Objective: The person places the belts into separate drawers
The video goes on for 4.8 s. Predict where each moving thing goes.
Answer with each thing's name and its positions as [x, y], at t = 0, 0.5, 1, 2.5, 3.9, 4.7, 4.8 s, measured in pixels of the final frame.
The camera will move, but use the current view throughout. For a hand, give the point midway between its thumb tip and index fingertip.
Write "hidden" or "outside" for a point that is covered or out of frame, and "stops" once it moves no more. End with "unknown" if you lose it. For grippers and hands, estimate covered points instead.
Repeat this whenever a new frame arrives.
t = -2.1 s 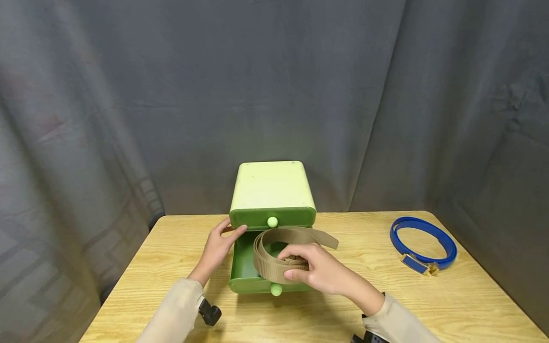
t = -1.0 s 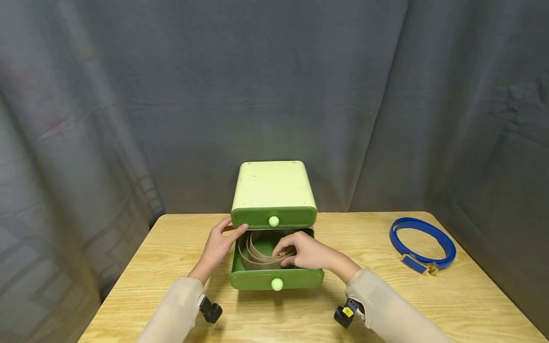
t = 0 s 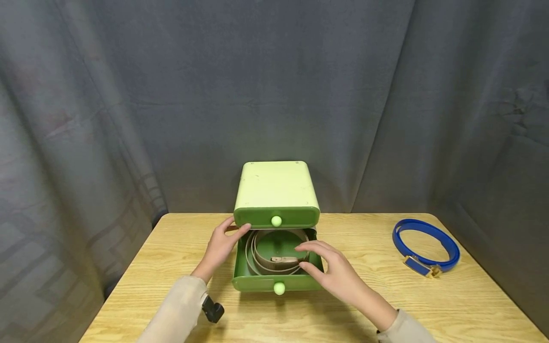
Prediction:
green drawer with round knob: [279, 272] [279, 272] [279, 271] [277, 251] [278, 240] stops
right hand: [300, 260] [323, 268] [323, 273] [317, 247] [313, 231] [308, 228] [309, 228]

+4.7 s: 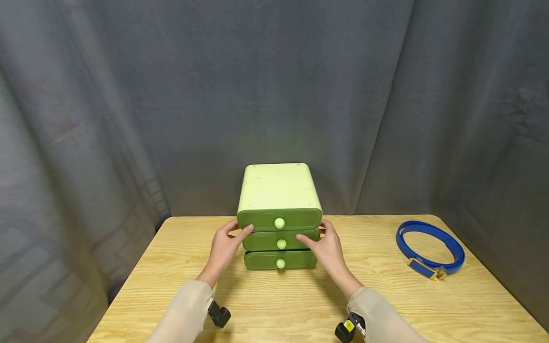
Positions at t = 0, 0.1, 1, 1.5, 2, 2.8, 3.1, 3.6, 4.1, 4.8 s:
green drawer with round knob: [280, 261] [280, 261] [280, 261] [280, 261] [280, 261] [280, 261] [280, 262] [279, 266] [281, 276] [282, 281]
left hand: [251, 224] [252, 225] [247, 235] [252, 237] stops
right hand: [310, 230] [311, 230] [322, 237] [301, 255] [288, 264] [280, 268] [281, 266] [281, 277] [284, 296] [285, 310]

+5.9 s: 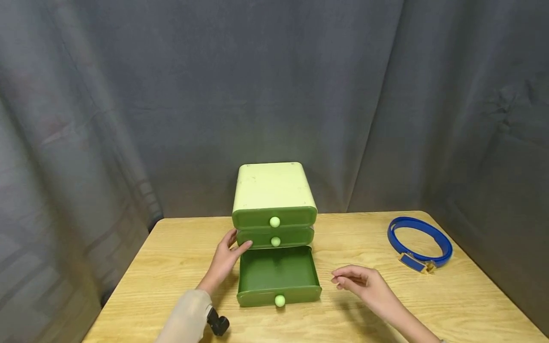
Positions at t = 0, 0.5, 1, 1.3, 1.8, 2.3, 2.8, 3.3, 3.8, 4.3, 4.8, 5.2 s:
blue belt with gold buckle: [419, 244] [419, 244] [419, 244] [419, 244] [419, 244] [420, 240] [423, 243] [420, 247] [400, 252] [368, 261] [328, 264] [291, 273]
right hand: [339, 280] [379, 270] [407, 256] [417, 252] [422, 255] [418, 261] [418, 263] [416, 266] [401, 271] [381, 274] [347, 278] [310, 283]

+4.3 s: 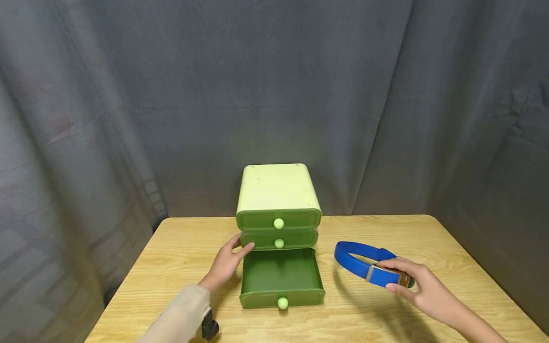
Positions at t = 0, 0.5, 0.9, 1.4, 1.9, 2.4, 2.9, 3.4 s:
blue belt with gold buckle: [373, 265] [331, 268] [294, 276] [274, 280] [274, 274] [277, 268] stops
right hand: [386, 279] [350, 282] [313, 287] [287, 291] [286, 284] [286, 279] [283, 280] [286, 288]

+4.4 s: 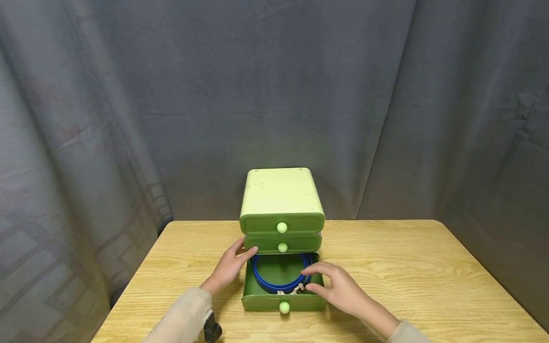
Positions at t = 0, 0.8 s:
right hand: [306, 284] [330, 290]

